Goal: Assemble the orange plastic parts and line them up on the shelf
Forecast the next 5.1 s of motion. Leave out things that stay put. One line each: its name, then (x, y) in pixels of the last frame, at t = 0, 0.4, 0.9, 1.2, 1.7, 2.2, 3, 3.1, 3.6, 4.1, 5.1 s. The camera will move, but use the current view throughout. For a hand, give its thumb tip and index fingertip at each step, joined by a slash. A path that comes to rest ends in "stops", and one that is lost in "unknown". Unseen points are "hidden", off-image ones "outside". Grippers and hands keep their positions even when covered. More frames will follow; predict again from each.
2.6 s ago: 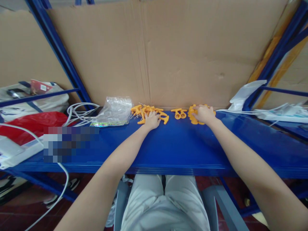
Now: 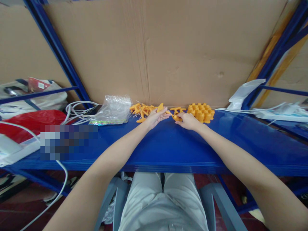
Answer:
left hand: (167, 106)/(167, 107) (166, 112)/(162, 107) (165, 119)/(166, 116) (163, 120)/(164, 116) (163, 120)/(164, 117) (163, 119)/(164, 116) (162, 119)/(162, 116) stops
right hand: (176, 121)/(175, 119) (178, 120)/(175, 117) (176, 119)/(172, 115) (178, 119)/(176, 114) (177, 115)/(177, 114) (178, 109)/(180, 119) (176, 114)/(177, 118) (176, 117)/(176, 114) (175, 112)/(177, 120) stops

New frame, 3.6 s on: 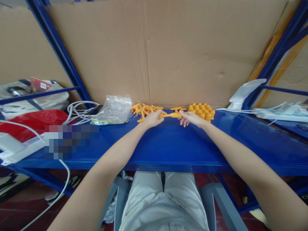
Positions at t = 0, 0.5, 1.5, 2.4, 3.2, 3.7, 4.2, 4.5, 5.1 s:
orange T-handle corkscrew: (163, 116) (163, 116) (163, 117) (163, 117) (171, 102) (171, 108) hidden hidden hidden
orange plastic corkscrew sleeve: (176, 115) (175, 115) (175, 116) (176, 116) (182, 100) hidden hidden hidden hidden
left hand: (162, 118)/(162, 114) (162, 118)/(162, 112) (162, 119)/(163, 114) (162, 119)/(163, 114) (163, 118)/(164, 109) (162, 120)/(163, 123) stops
right hand: (176, 111)/(178, 119) (175, 115)/(177, 119) (175, 113)/(178, 118) (175, 112)/(178, 120) (178, 102)/(180, 100) (171, 113)/(169, 112) (172, 115)/(170, 114) (175, 115)/(174, 115) (178, 115)/(177, 115)

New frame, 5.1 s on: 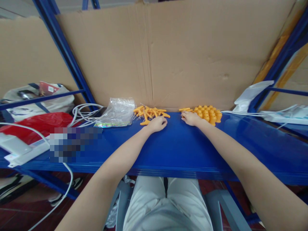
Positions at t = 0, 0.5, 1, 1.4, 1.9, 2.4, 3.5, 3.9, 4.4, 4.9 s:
orange T-handle corkscrew: hidden hidden hidden hidden hidden (164, 108) (169, 113) (173, 128) stops
left hand: (165, 123)/(166, 125) (160, 121)/(163, 117) (158, 120)/(161, 117) (156, 119)/(160, 117) (157, 120)/(158, 117) (157, 114)/(158, 113) (167, 120)/(167, 121) (166, 124)/(169, 125) (163, 122)/(169, 120) (175, 125)/(169, 128)
right hand: (182, 117)/(180, 118) (182, 117)/(181, 116) (183, 117)/(183, 114) (183, 116)/(184, 113) stops

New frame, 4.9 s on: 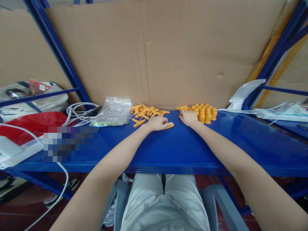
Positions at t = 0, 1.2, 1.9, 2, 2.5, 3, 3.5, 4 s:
orange T-handle corkscrew: (168, 126) (163, 121) stops
orange plastic corkscrew sleeve: hidden hidden hidden hidden hidden (195, 117) (186, 120) (184, 118)
left hand: (171, 123)/(166, 127) (160, 121)/(159, 121) (160, 121)/(158, 120) (160, 121)/(159, 120) (160, 121)/(159, 120) (160, 122)/(159, 121) (160, 122)/(161, 123) (161, 122)/(161, 123)
right hand: (180, 115)/(181, 112) (180, 115)/(182, 111) (181, 115)/(181, 112) (181, 115)/(181, 112) (193, 109)/(193, 110) (194, 116)/(193, 112) (185, 120)/(184, 115) (180, 120)/(180, 118)

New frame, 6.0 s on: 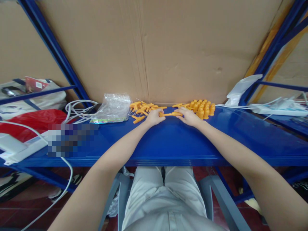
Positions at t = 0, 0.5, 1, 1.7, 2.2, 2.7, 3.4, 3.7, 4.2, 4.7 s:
right hand: (176, 116)/(172, 113) (176, 119)/(173, 112) (175, 111)/(176, 113) (177, 107)/(176, 115) (176, 114)/(177, 113) (176, 114)/(177, 112) (175, 112)/(176, 113) (175, 110)/(178, 116) (174, 114)/(176, 114) (175, 108)/(178, 118)

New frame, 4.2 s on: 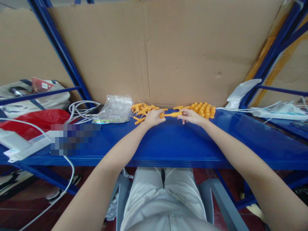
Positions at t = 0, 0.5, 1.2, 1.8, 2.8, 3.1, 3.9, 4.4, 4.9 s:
orange T-handle corkscrew: (163, 116) (163, 115) (163, 116) (163, 116) (176, 108) hidden hidden hidden hidden
orange T-handle corkscrew: hidden hidden hidden hidden (163, 111) (163, 111) (167, 113) (167, 115) (170, 117)
left hand: (162, 118)/(164, 114) (162, 118)/(164, 113) (162, 118)/(164, 114) (162, 118)/(164, 114) (158, 117)/(161, 113) (159, 118)/(163, 114) (160, 119)/(163, 121) (167, 124)/(169, 126) (165, 120)/(171, 120)
right hand: (175, 116)/(177, 116) (176, 110)/(179, 120) (175, 114)/(178, 119) (176, 110)/(178, 120) (177, 109)/(176, 109) (177, 113)/(175, 111) (177, 112)/(173, 110) (178, 112)/(174, 110) (181, 113)/(178, 109)

